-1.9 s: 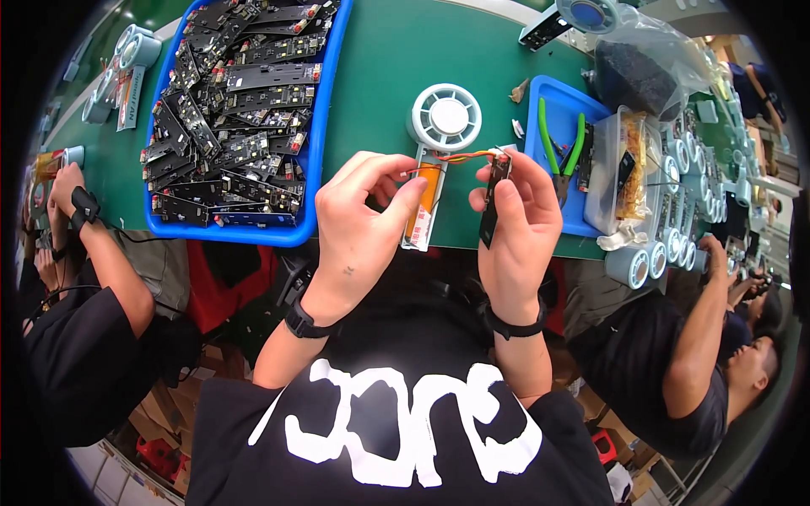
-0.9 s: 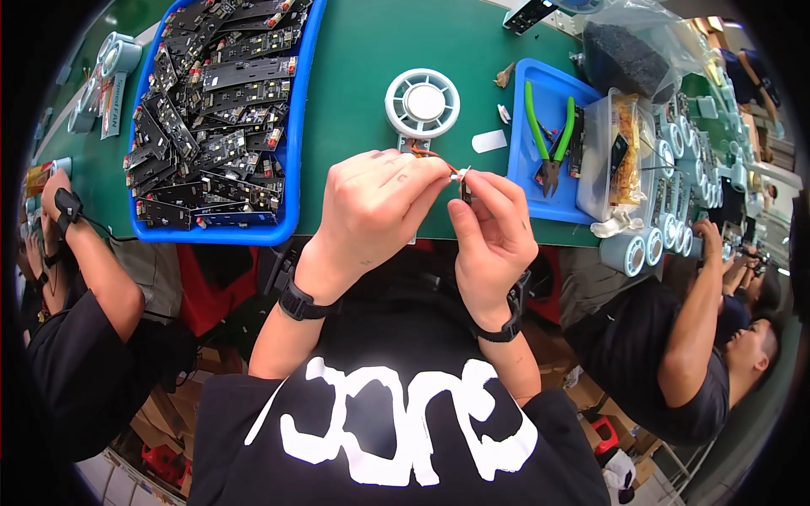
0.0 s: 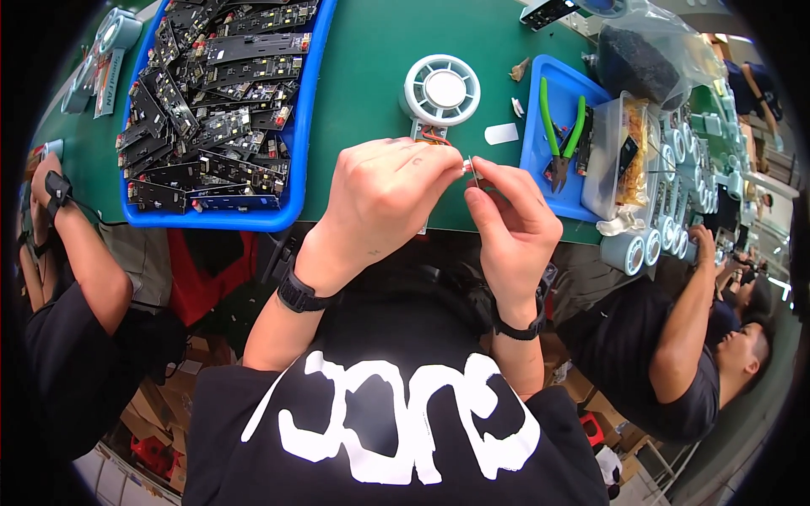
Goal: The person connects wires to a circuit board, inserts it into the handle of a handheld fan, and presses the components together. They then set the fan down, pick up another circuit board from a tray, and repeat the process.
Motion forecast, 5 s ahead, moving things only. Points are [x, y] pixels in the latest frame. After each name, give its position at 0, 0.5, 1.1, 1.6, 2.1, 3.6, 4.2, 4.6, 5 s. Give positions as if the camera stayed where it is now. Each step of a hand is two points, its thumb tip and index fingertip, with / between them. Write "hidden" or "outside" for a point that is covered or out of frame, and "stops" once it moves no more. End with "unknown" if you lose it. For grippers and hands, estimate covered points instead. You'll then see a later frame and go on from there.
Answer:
black circuit board: [476, 177] [474, 181] [471, 185] [470, 185] [478, 170] [468, 168] [467, 164] [460, 150] [456, 151]
left hand: [452, 170]/[448, 162] [453, 171]/[446, 163] [449, 179]/[446, 160] [440, 182]/[457, 155] [434, 182]/[434, 142] [423, 145]/[424, 134] [417, 146]/[423, 131] [411, 183]/[428, 153] [408, 183]/[426, 145]
right hand: [469, 192]/[475, 154] [470, 192]/[471, 158] [464, 201]/[473, 164] [466, 202]/[475, 168] [472, 187]/[483, 149] [469, 165]/[463, 142] [468, 173]/[473, 143] [467, 155]/[468, 133] [462, 163]/[464, 140]

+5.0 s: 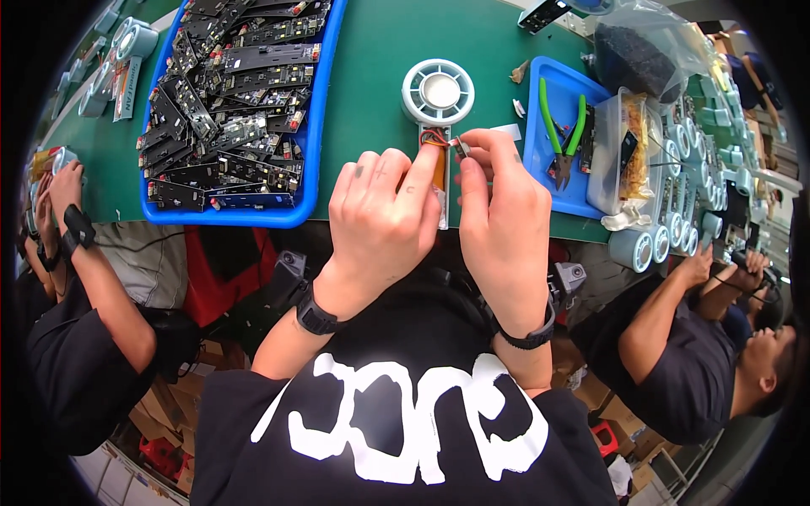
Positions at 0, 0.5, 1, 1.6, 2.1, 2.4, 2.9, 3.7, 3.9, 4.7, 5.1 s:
light blue handheld fan: [437, 119] [437, 122] [444, 120] [443, 114] [443, 120] [441, 117] [434, 124] [443, 116] [437, 131] [431, 117] [397, 118]
black circuit board: [461, 152] [462, 148] [469, 149] [461, 147] [470, 147] [458, 148] [453, 149] [452, 169] [445, 180] [436, 154] [411, 157]
left hand: [416, 184]/[432, 147] [405, 185]/[415, 141] [397, 179]/[434, 136] [412, 182]/[435, 138] [418, 200]/[440, 158] [415, 185]/[433, 137] [392, 189]/[427, 144] [404, 211]/[421, 159] [400, 212]/[420, 169] [388, 206]/[415, 171] [392, 177]/[396, 142]
right hand: [467, 163]/[468, 141] [466, 161]/[470, 137] [473, 162]/[476, 145] [466, 157]/[467, 132] [473, 158]/[474, 138] [463, 160]/[464, 136] [456, 164]/[460, 136] [442, 165]/[453, 139] [439, 178]/[449, 154] [428, 158]/[451, 136] [405, 179]/[430, 138]

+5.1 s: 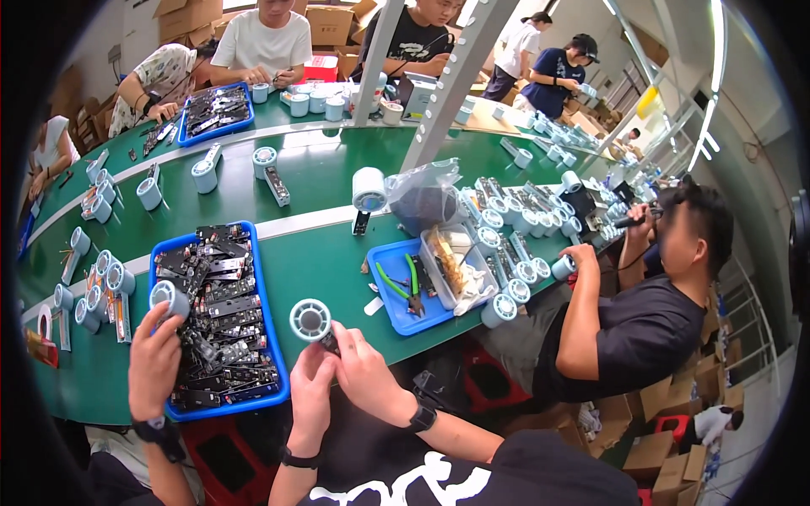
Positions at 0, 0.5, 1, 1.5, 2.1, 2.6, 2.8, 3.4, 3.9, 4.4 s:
light blue handheld fan: [314, 325] [302, 344] [298, 336] [286, 291] [292, 152] [304, 154] [311, 151] [343, 141] stops
black circuit board: [330, 343] [345, 374] [321, 361] [291, 316] hidden hidden hidden hidden hidden hidden
light blue handheld fan: [168, 307] [168, 307] [168, 307] [168, 307] [168, 307] [168, 307] [168, 307] [168, 307] [173, 297] [274, 319]
left hand: [326, 360]/[319, 339] [336, 366]/[317, 336] [339, 369]/[323, 332] [313, 330]/[301, 305] [361, 362]/[351, 352] [352, 366]/[348, 358] [356, 364]/[354, 357] [369, 369]/[362, 357] [357, 364]/[347, 356] [343, 393]/[346, 391]
right hand: [332, 356]/[334, 328] [351, 391]/[353, 370] [344, 388]/[347, 374] [315, 347]/[316, 352] [292, 180]/[300, 179] [303, 176]/[309, 175] [300, 180]/[311, 177] [252, 325]/[263, 320] [163, 279]/[156, 270] [278, 297]/[253, 289]

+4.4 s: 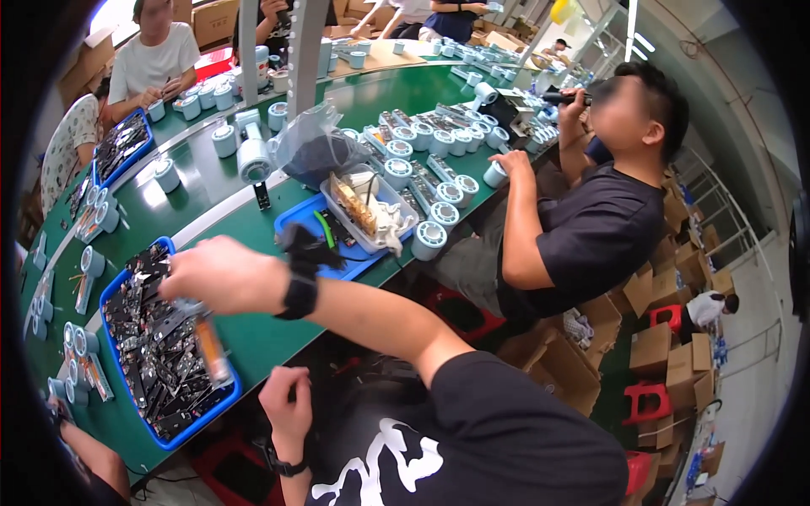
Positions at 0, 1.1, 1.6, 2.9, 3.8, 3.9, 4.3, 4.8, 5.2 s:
light blue handheld fan: [200, 323] [271, 312] [268, 314] stops
black circuit board: hidden hidden hidden hidden [264, 363] [271, 362] [275, 357] [273, 348] [274, 347]
left hand: [297, 374]/[299, 371] [276, 348]/[267, 340] [269, 344]/[260, 337] [198, 355]/[188, 344] [263, 354]/[255, 338] [262, 347]/[254, 332] [260, 346]/[260, 327] [271, 347]/[267, 330] [275, 350]/[267, 335]
right hand: [200, 300]/[177, 301] [309, 341]/[302, 330] [300, 328]/[292, 323] [276, 345]/[272, 339] [283, 327]/[275, 321] [284, 325]/[276, 317] [283, 331]/[274, 323] [282, 335]/[272, 329] [283, 336]/[273, 332]

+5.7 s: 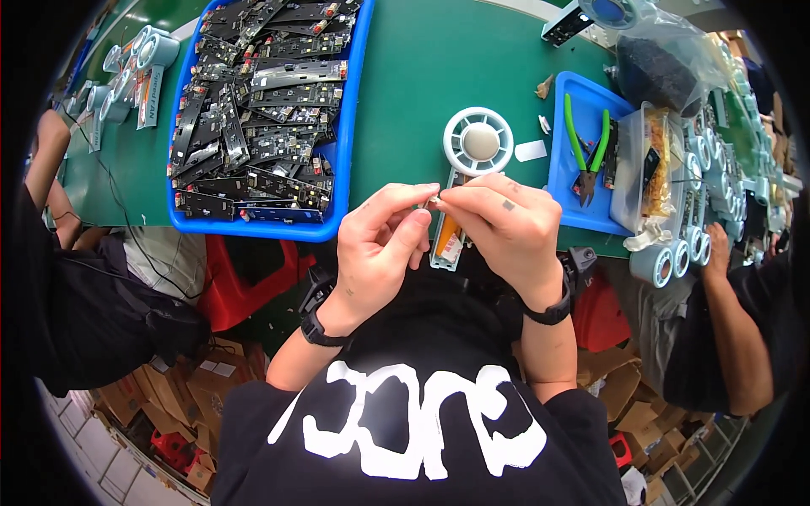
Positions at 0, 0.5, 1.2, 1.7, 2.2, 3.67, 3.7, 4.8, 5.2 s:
black circuit board: [423, 207] [427, 211] [531, 216] [514, 229] [505, 228] [481, 227] [481, 221] [503, 225] [505, 228]
left hand: [423, 214]/[434, 187] [431, 225]/[430, 196] [456, 227]/[477, 218] [471, 222]/[480, 210] [481, 223]/[480, 217] [471, 221]/[470, 213] [471, 219]/[470, 211] [472, 230]/[475, 220] [474, 232]/[477, 222]
right hand: [448, 204]/[453, 196] [481, 209]/[489, 197] [536, 227]/[538, 187] [511, 233]/[513, 190] [500, 242]/[506, 205] [478, 240]/[486, 210] [479, 237]/[487, 209] [488, 241]/[501, 218] [485, 244]/[501, 221]

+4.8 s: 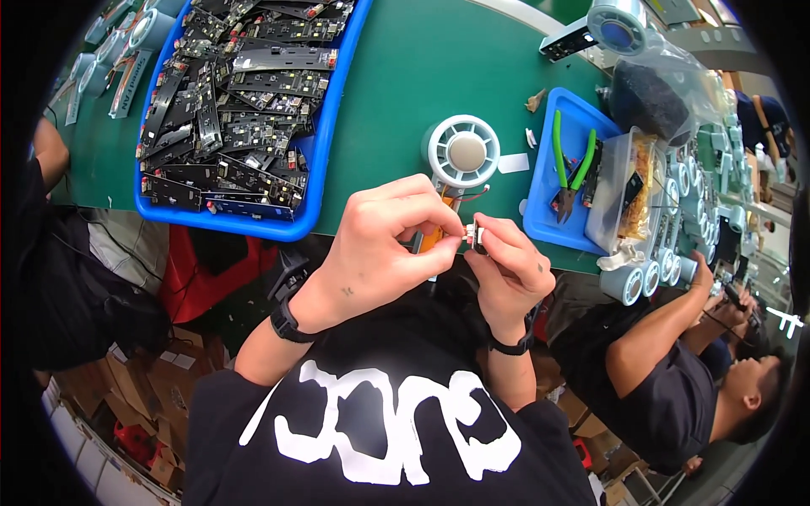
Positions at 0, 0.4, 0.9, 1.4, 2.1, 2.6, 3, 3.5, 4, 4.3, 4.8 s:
black circuit board: [477, 237] [479, 240] [481, 236] [483, 236] [487, 239] [486, 247] [483, 247] [507, 228] [516, 188] [504, 211] [487, 233]
left hand: [446, 240]/[451, 230] [447, 242]/[452, 232] [447, 237]/[451, 228] [446, 235]/[454, 226] [452, 237]/[455, 232] [457, 247]/[434, 241] [456, 253]/[434, 247] [448, 236]/[441, 222] [464, 215]/[470, 202] [462, 225]/[463, 218] [462, 226]/[465, 223]
right hand: [460, 251]/[477, 229] [457, 254]/[477, 233] [458, 251]/[477, 232] [459, 251]/[479, 230] [459, 252]/[480, 235] [457, 265]/[480, 246] [462, 261]/[479, 248] [489, 245]/[508, 211] [503, 212]/[515, 174] [490, 230]/[508, 199] [474, 254]/[489, 225]

